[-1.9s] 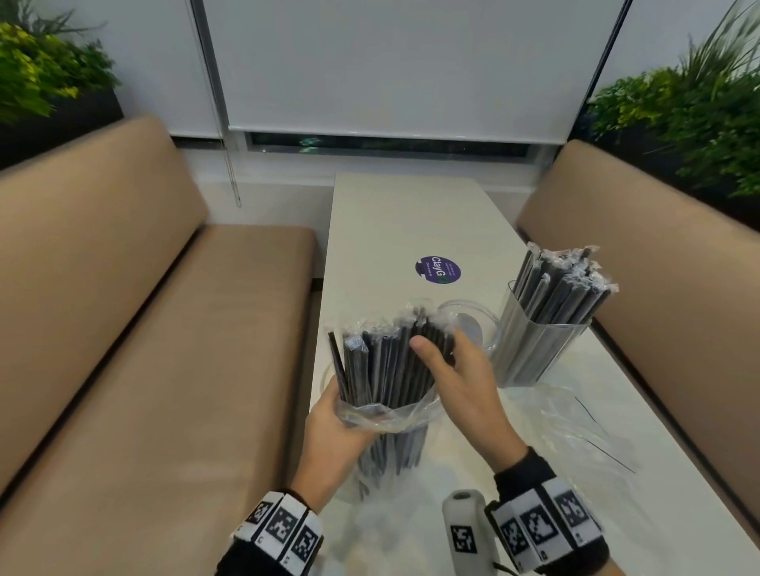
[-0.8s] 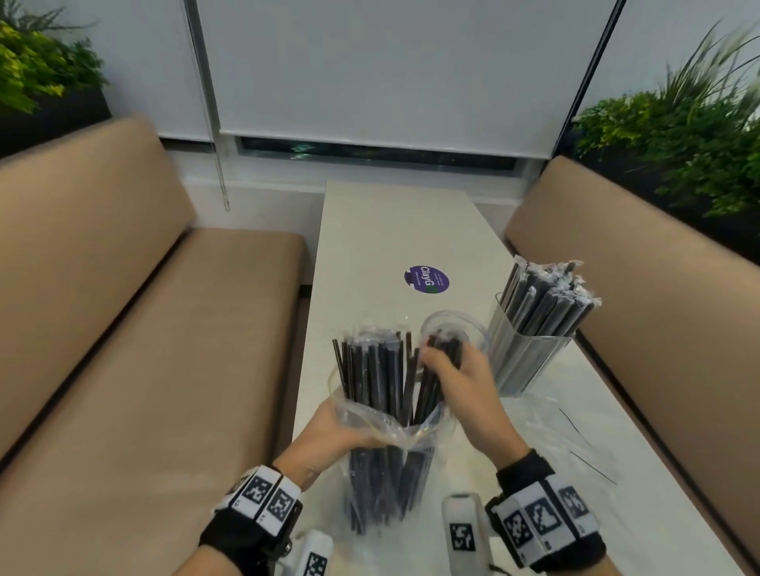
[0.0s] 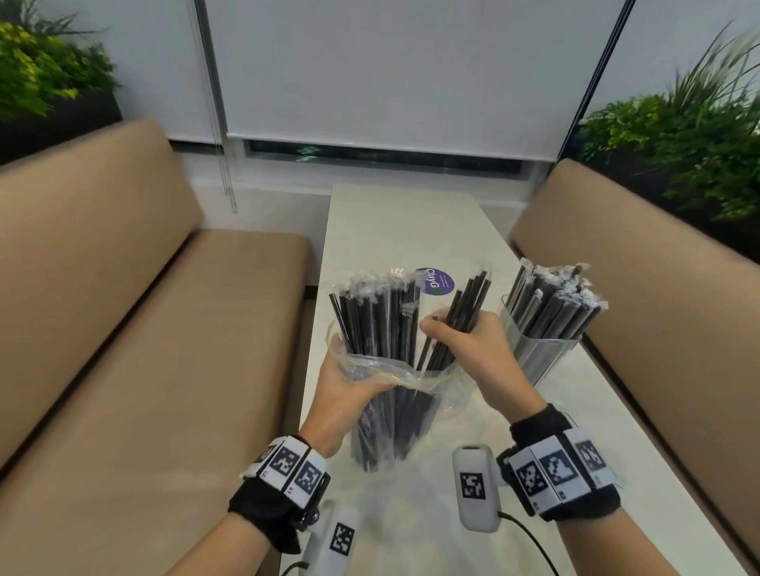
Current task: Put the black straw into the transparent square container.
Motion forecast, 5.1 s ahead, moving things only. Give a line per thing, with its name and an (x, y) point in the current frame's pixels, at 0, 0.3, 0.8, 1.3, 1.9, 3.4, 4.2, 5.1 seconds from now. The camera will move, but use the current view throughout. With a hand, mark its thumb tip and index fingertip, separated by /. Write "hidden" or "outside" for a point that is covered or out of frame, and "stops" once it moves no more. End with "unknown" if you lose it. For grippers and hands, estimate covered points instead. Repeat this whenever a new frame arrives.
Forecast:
clear plastic bag: (392, 392) (387, 397) (389, 393) (348, 397) (353, 405) (379, 405) (371, 411) (372, 413)
bunch of black straws: (443, 350) (485, 276) (473, 287) (575, 198) (465, 344) hidden (454, 373) (454, 373)
bunch of black straws: hidden hidden hidden hidden hidden (493, 278) (542, 236) (523, 269)
left hand: (403, 381)/(374, 330) (395, 394)/(356, 332) (392, 385)/(386, 375) (358, 385)/(358, 380) (359, 394)/(358, 387) (405, 398)/(382, 372) (384, 420)/(369, 379) (385, 418)/(371, 384)
right hand: (425, 320)/(427, 329) (478, 230)/(470, 239) (448, 258)/(448, 246) (568, 156)/(571, 166) (471, 289)/(499, 277) (515, 189)/(510, 206) (591, 154)/(585, 156) (558, 189)/(578, 195)

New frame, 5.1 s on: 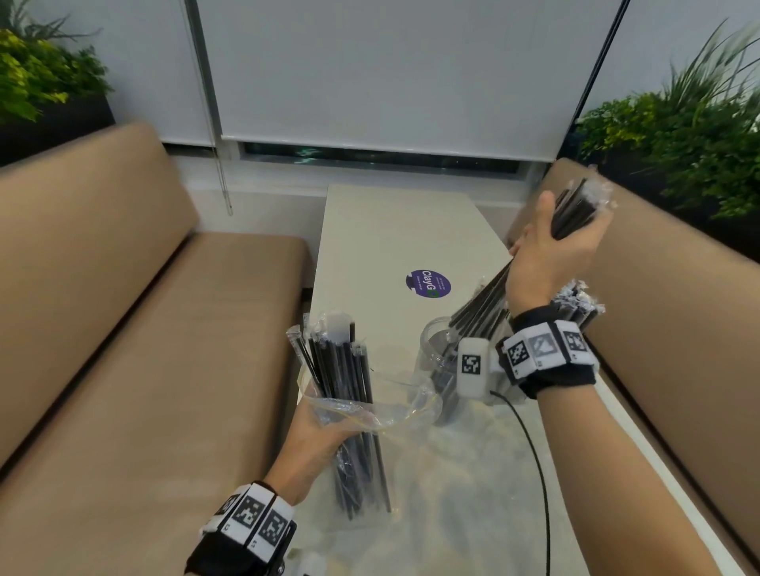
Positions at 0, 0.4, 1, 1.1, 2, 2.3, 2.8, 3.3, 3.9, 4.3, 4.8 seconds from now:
clear plastic bag: (365, 422) (369, 425) (371, 427) (372, 428) (372, 436) (377, 439) (393, 411) (391, 403) (387, 415) stops
bunch of black straws: (517, 273) (499, 284) (498, 307) (488, 317) hidden hidden hidden hidden hidden hidden hidden
bunch of black straws: hidden hidden hidden hidden (372, 412) (394, 394) (456, 330) (510, 282) (589, 229) (498, 303) (474, 332)
bunch of black straws: hidden hidden hidden hidden hidden hidden (381, 414) (379, 413) (387, 427) stops
left hand: (377, 428)/(364, 391) (381, 435)/(369, 403) (386, 430)/(377, 406) (387, 432)/(377, 405) (400, 419)/(394, 378) (407, 426)/(383, 373) (403, 429)/(370, 338) (395, 424)/(372, 348) (388, 430)/(365, 355) stops
right hand: (551, 191)/(572, 197) (524, 212)/(547, 207) (513, 240)/(527, 243) (491, 262)/(502, 264) (355, 381)/(363, 358) (397, 339)/(398, 331) (456, 269)/(466, 268) (543, 190)/(566, 184) (625, 167)/(664, 160) (507, 252)/(536, 231) (458, 307)/(482, 279)

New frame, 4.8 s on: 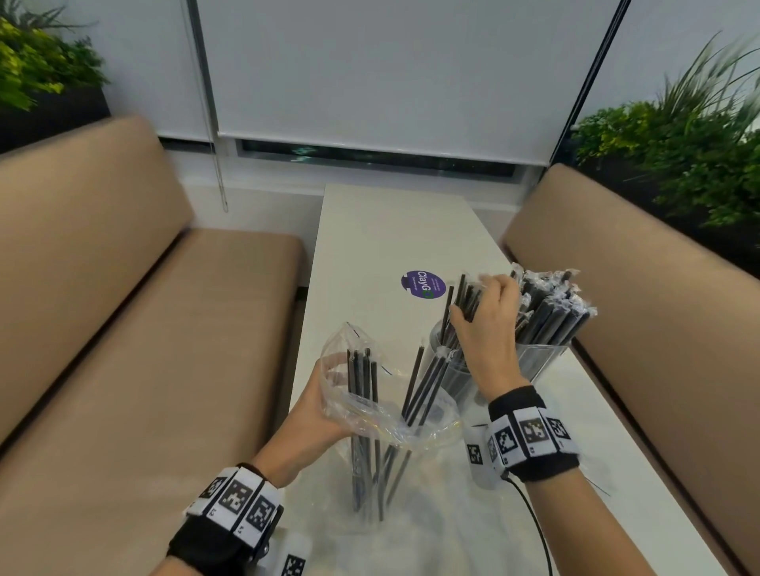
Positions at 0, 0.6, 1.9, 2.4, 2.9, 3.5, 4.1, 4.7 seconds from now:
clear plastic bag: (382, 413) (364, 411) (402, 386) (398, 393) (398, 395) (399, 394) (385, 397) (388, 432)
bunch of black straws: (380, 428) (375, 419) (581, 231) (504, 282) (472, 330) hidden hidden hidden
left hand: (380, 433)/(358, 357) (398, 425)/(377, 357) (403, 414)/(376, 342) (397, 419)/(372, 349) (398, 420)/(373, 351) (401, 424)/(377, 355) (390, 451)/(366, 369) (414, 498)/(379, 414)
right hand: (453, 308)/(478, 280) (355, 384)/(368, 364) (650, 147)/(682, 120) (550, 198)/(561, 180) (467, 280)/(480, 284) (438, 309)/(444, 259) (524, 310)/(535, 312) (512, 417)/(523, 393)

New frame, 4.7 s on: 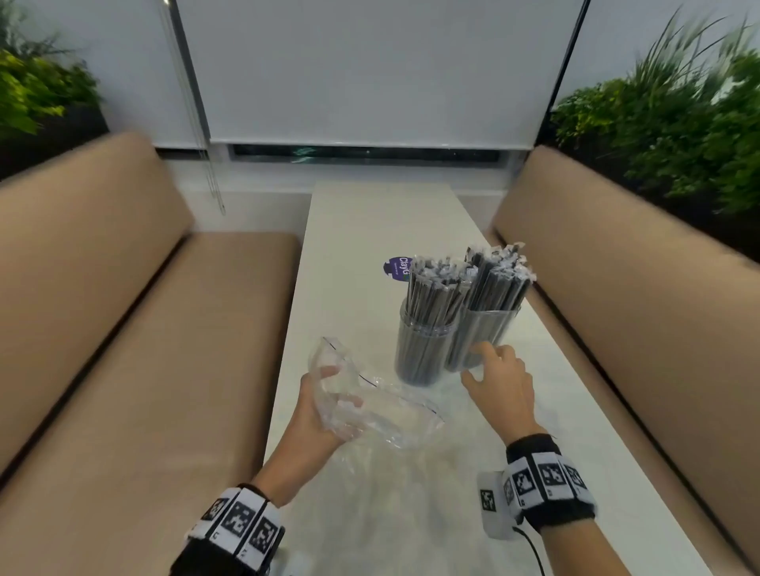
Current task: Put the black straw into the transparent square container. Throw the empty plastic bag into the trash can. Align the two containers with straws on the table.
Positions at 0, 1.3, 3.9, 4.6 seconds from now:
clear plastic bag: (370, 401) (408, 409) outside hidden
left hand: (366, 434)/(342, 372) (541, 429)/(532, 421) unknown
right hand: (465, 374)/(476, 354) (532, 468)/(510, 413) unknown

